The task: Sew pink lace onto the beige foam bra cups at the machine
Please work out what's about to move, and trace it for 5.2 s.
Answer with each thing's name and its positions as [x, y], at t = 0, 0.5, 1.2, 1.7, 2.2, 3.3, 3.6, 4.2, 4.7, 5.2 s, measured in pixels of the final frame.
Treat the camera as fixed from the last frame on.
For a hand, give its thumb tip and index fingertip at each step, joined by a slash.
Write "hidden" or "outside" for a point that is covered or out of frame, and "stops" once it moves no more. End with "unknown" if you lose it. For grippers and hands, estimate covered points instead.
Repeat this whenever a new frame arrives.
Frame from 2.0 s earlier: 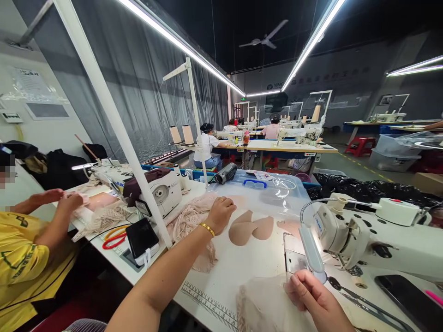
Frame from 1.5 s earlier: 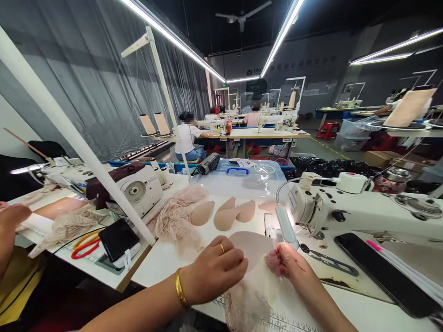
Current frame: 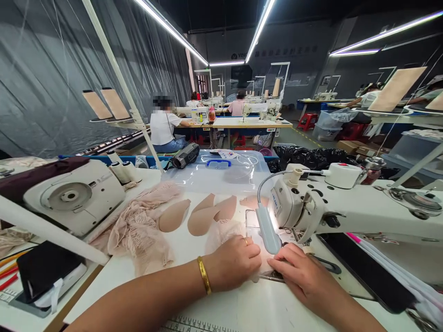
pink lace piece: [227, 236] [227, 235] [232, 217] [230, 214] [229, 214] [221, 323] [225, 312] [243, 298] [273, 312] [287, 302]
beige foam bra cup: [262, 258] [262, 258] [260, 234] [256, 229] [255, 227] outside outside [261, 325] [268, 285] [277, 281]
left hand: [252, 262]/[248, 268] [260, 260]/[252, 266] [262, 251]/[253, 249] [259, 244]/[253, 242] [249, 243]/[252, 246] outside/[254, 301] [240, 321]/[250, 291] [256, 301]/[261, 286] [255, 323]/[252, 329] [256, 299]/[267, 301]
right hand: [286, 267]/[269, 267] [284, 265]/[270, 264] [284, 260]/[268, 253] [285, 261]/[274, 264] [278, 260]/[272, 255] unknown

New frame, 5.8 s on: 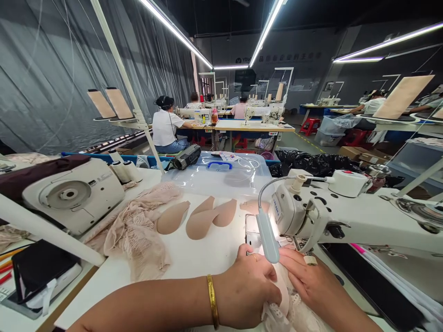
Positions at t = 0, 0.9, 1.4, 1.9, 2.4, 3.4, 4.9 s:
pink lace piece: [291, 312] [277, 295] [277, 284] [277, 281] [261, 237] stops
beige foam bra cup: [280, 288] [269, 270] [267, 259] [266, 260] [263, 262] [265, 260] [267, 257]
left hand: [260, 310]/[270, 310] [246, 271]/[249, 274] [244, 263]/[247, 264] [244, 260]/[248, 262] [261, 288]/[250, 261] [243, 257]/[249, 261] [247, 258]/[253, 258]
right hand: [290, 268]/[270, 257] [290, 276]/[283, 284] [297, 270]/[282, 260] [296, 262]/[296, 271] [284, 268]/[277, 272] [286, 268]/[276, 251] [292, 261]/[290, 260]

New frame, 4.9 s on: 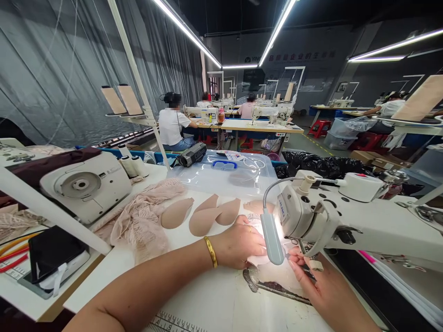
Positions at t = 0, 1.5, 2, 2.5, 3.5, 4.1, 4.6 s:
pink lace piece: [262, 240] [254, 226] [252, 222] stops
beige foam bra cup: [270, 258] [260, 227] [257, 224] stops
pink lace piece: hidden hidden hidden [195, 314] outside [216, 322] outside
beige foam bra cup: hidden hidden hidden hidden hidden [175, 215] [217, 299]
left hand: [249, 258]/[254, 258] [264, 258]/[256, 259] [208, 307]/[208, 289] outside [187, 325]/[185, 305] [182, 221]/[176, 226] [206, 278]/[199, 286]
right hand: [295, 265]/[293, 263] [284, 267]/[275, 258] unknown

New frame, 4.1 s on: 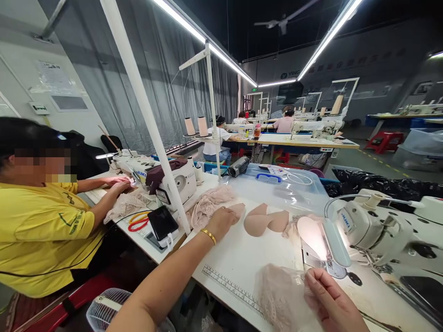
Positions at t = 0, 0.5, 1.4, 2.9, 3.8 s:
pink lace piece: [284, 295] [285, 303] [301, 252] [289, 238] [287, 228]
beige foam bra cup: [235, 211] [288, 274] [307, 249] [322, 266] [317, 249]
left hand: [241, 217]/[236, 220] [280, 255]/[271, 262] [292, 253]/[287, 260] [318, 276]/[311, 276] [321, 263]/[310, 261]
right hand: [309, 272]/[307, 282] [331, 273]/[307, 275] [340, 279]/[318, 266] [348, 288]/[332, 284] [348, 277]/[342, 282]

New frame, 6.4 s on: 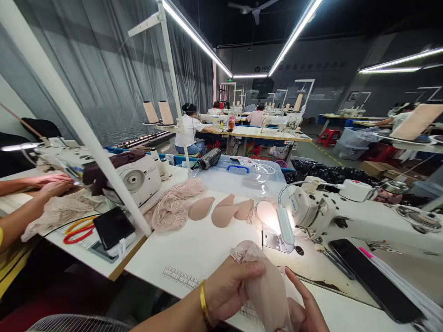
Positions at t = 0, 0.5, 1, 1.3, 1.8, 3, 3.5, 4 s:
pink lace piece: [258, 267] [274, 286] [279, 284] [279, 284] [282, 280] [288, 266] [293, 260] [286, 251]
beige foam bra cup: [269, 293] [281, 267] [283, 264] [283, 262] [280, 254] [278, 241] stops
left hand: [265, 267]/[271, 266] [269, 277]/[266, 277] [271, 271]/[269, 271] [270, 267]/[269, 269] [269, 258]/[268, 261] [266, 240]/[267, 249] [276, 247]/[278, 252] [279, 264]/[284, 253]

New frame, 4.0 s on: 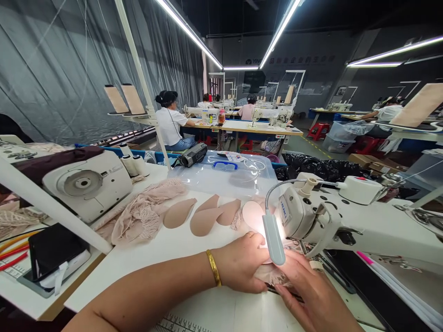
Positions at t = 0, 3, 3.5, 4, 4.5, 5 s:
pink lace piece: [276, 267] [272, 262] [265, 243] [260, 229] [256, 222] [248, 236]
beige foam bra cup: [267, 251] [270, 251] [263, 237] [260, 222] [260, 221] [259, 224]
beige foam bra cup: [228, 212] [228, 212] [228, 212] [228, 212] [221, 212] [218, 217]
right hand: [284, 280]/[273, 259] [296, 268]/[286, 261] [292, 278]/[283, 281] [285, 269]/[272, 261] [286, 270]/[278, 267] [285, 271]/[280, 274]

